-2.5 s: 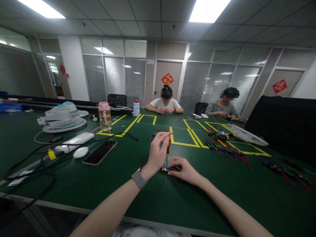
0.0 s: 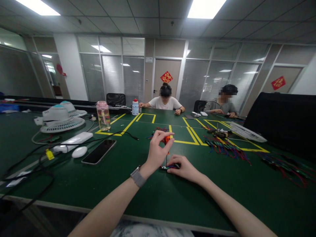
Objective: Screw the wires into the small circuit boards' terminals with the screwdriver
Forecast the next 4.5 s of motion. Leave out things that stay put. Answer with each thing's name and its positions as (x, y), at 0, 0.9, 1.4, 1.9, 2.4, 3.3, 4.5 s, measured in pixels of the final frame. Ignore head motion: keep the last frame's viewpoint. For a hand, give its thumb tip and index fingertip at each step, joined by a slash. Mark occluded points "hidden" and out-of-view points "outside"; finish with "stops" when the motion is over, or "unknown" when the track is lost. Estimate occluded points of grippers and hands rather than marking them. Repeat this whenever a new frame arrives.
right hand: (167, 171)/(166, 168) (167, 171)/(166, 168) (167, 171)/(166, 168) (167, 171)/(165, 168) (167, 170)/(166, 168) (248, 149)/(245, 148) (238, 147)/(237, 149)

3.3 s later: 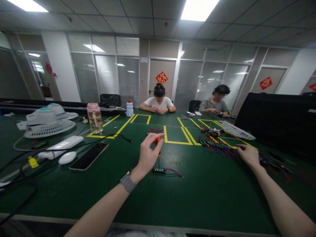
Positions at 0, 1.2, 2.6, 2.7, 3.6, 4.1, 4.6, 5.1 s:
right hand: (239, 147)/(236, 147) (229, 146)/(229, 148) (233, 145)/(232, 146) (233, 145)/(231, 145) (229, 146)/(231, 149) stops

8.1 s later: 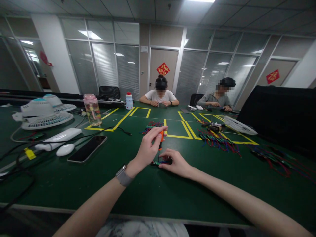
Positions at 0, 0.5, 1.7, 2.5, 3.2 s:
left hand: (163, 134)/(169, 128) (169, 138)/(170, 134) (163, 133)/(167, 130) (162, 131)/(166, 125) (165, 134)/(167, 128)

